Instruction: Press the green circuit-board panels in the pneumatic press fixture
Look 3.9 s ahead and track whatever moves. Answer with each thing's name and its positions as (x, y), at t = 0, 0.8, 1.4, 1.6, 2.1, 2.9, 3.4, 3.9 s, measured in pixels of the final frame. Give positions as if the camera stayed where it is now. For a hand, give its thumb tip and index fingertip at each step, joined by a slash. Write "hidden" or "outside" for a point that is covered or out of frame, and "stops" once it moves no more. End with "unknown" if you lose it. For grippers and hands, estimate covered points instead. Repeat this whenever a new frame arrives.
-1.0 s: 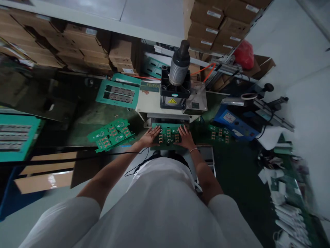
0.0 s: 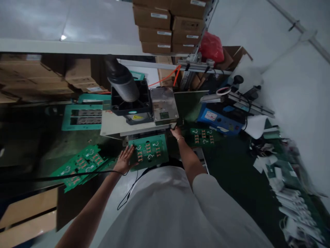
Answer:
green circuit-board panel: (148, 151) hidden hidden hidden hidden (150, 147) (144, 146) (84, 165)
green circuit-board panel: (203, 136) (204, 134) (185, 138) (166, 149) (161, 156) (175, 156) (177, 153) (149, 154)
left hand: (136, 161)/(134, 147) (143, 160)/(136, 148) (149, 147)/(149, 143) (161, 143)/(160, 141) (161, 151)/(159, 151) (150, 160)/(154, 144) (141, 160)/(141, 141) (97, 171)/(88, 155)
right hand: (171, 128)/(173, 127) (202, 136)/(205, 138) (185, 141)/(190, 142) (167, 151)/(174, 151) (162, 160)/(169, 159) (175, 158)/(180, 158) (175, 155)/(181, 158) (147, 156)/(153, 157)

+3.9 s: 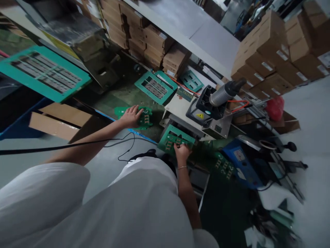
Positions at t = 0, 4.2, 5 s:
left hand: (141, 126)/(145, 111) (165, 137)/(160, 134) (174, 148)/(181, 137)
right hand: (177, 144)/(179, 148) (236, 174)/(231, 172) (227, 165)/(227, 169)

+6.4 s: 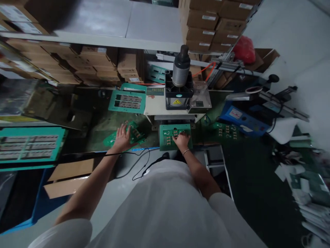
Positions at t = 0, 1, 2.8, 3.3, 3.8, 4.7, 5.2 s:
green circuit-board panel: (176, 136) (175, 135) hidden hidden hidden (174, 135) (150, 135)
green circuit-board panel: (226, 131) (226, 131) (224, 128) (218, 127) (214, 129) (208, 133) (202, 135)
left hand: (139, 140)/(131, 127) (167, 143)/(167, 131) (166, 148)/(165, 138) unknown
right hand: (174, 136)/(179, 136) (183, 141)/(185, 131) (226, 128)/(225, 132) (217, 127)/(216, 130) (213, 132)/(213, 134) (207, 135)/(208, 139) (204, 137)/(202, 141)

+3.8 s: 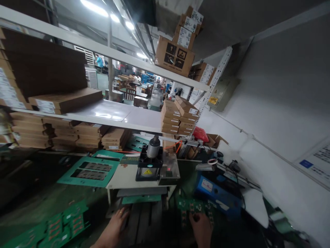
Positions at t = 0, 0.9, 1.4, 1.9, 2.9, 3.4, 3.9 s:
green circuit-board panel: hidden (142, 227) (105, 231) (57, 236) stops
green circuit-board panel: (192, 209) (185, 217) (178, 221) (146, 226) stops
left hand: (124, 226)/(130, 214) outside/(145, 217) unknown
right hand: (191, 214)/(192, 218) (184, 220)/(186, 228) (179, 224)/(179, 234) (148, 230)/(152, 233) (152, 237)/(158, 215) unknown

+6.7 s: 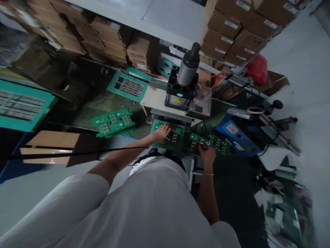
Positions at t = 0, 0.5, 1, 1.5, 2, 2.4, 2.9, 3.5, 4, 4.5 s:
green circuit-board panel: (168, 134) (114, 123) (111, 120) stops
green circuit-board panel: (201, 143) (168, 137) (162, 132) (167, 132) (177, 125) (177, 125) hidden hidden hidden (171, 126)
green circuit-board panel: (219, 145) (219, 145) (219, 145) (219, 145) (219, 145) (219, 145) (216, 141) (212, 136) (200, 139) (197, 141)
left hand: (164, 142)/(171, 128) (115, 130)/(114, 114) (150, 139)/(154, 126) (156, 140)/(159, 128) (153, 140)/(155, 128) (157, 141)/(157, 131) (159, 141)/(161, 132) (158, 131)/(159, 126) (163, 128)/(164, 122) (166, 134)/(169, 125)
right hand: (199, 145)/(202, 148) (169, 137)/(174, 138) (167, 136)/(174, 133) (177, 135)/(182, 129) (190, 124)/(189, 124) (210, 135)/(211, 136) (215, 142)/(217, 146) (210, 139)/(213, 142) (198, 140)/(201, 144) (195, 142)/(198, 145)

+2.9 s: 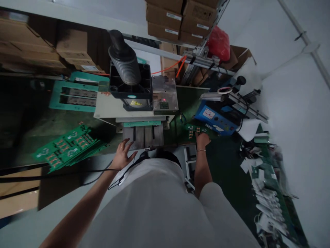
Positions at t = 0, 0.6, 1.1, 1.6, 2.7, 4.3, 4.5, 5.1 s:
green circuit-board panel: hidden hidden hidden (141, 133) (67, 150) (62, 147) stops
green circuit-board panel: (196, 131) (190, 128) (178, 136) (176, 138) (148, 141) (142, 138) (142, 138) hidden
left hand: (135, 151)/(135, 141) (131, 141)/(131, 135) (136, 135)/(137, 128) (142, 140)/(144, 129) (76, 155)/(67, 136) (130, 151)/(123, 139) (133, 154)/(126, 141) (138, 151)/(136, 139)
right hand: (196, 133)/(198, 136) (189, 132)/(193, 134) (177, 138)/(181, 140) (175, 140)/(179, 142) (149, 142)/(155, 142) unknown

